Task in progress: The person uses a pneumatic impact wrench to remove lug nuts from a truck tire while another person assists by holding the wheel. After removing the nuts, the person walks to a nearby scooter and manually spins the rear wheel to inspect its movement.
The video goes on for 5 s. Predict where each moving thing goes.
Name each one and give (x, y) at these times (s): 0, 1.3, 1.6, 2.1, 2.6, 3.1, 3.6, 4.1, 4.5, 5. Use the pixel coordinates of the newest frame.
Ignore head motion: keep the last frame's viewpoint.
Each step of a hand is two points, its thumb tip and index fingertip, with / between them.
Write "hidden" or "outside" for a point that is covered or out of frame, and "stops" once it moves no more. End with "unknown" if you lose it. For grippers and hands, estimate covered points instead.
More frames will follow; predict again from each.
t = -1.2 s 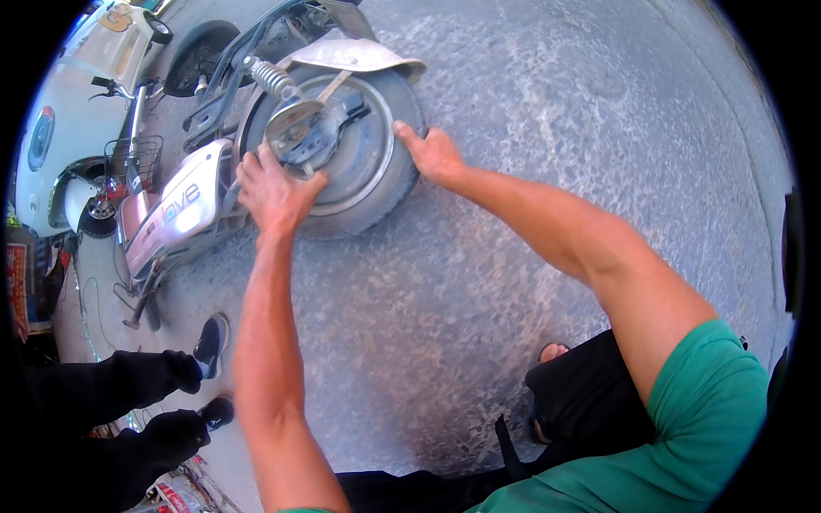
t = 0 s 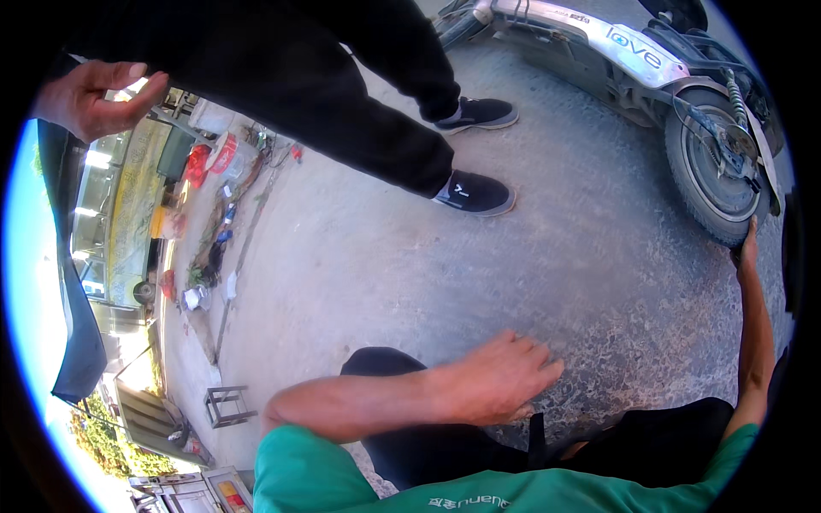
left hand: (526, 406)/(558, 363) (303, 474)/(309, 476) (219, 417)/(233, 414) (207, 395)/(219, 396) (183, 193)/(188, 200) (213, 149)/(217, 155) (217, 54)/(221, 57) (238, 43)/(240, 47) (238, 30)/(242, 34) (234, 20)/(236, 22)
right hand: (751, 216)/(736, 227) (142, 414)/(203, 410) (97, 295)/(123, 297) (148, 170)/(159, 180) (380, 38)/(385, 44) outside outside outside outside outside

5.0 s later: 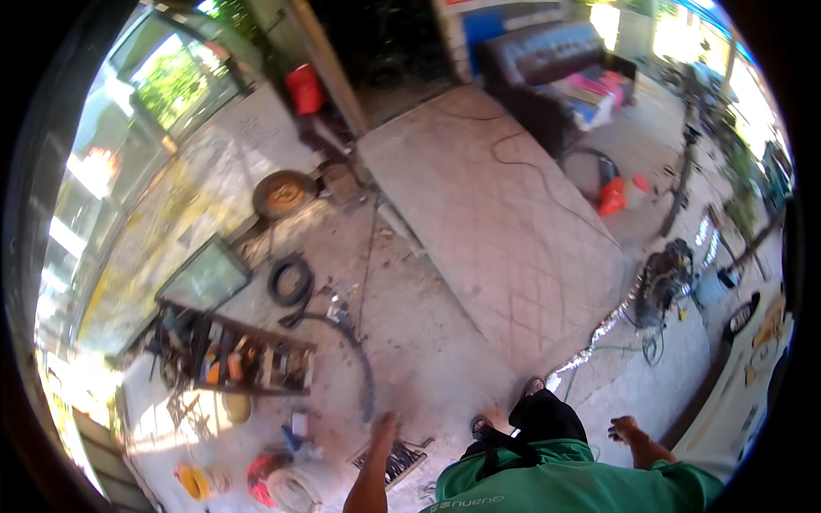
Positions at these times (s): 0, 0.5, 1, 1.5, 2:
left hand: (396, 415)/(397, 413) (458, 450)/(462, 454) (512, 358)/(514, 366) (401, 304)/(400, 310) (418, 218)/(420, 227)
right hand: (611, 422)/(610, 423) (568, 257)/(570, 257) (444, 173)/(442, 178) (562, 186)/(567, 189) (498, 136)/(499, 137)

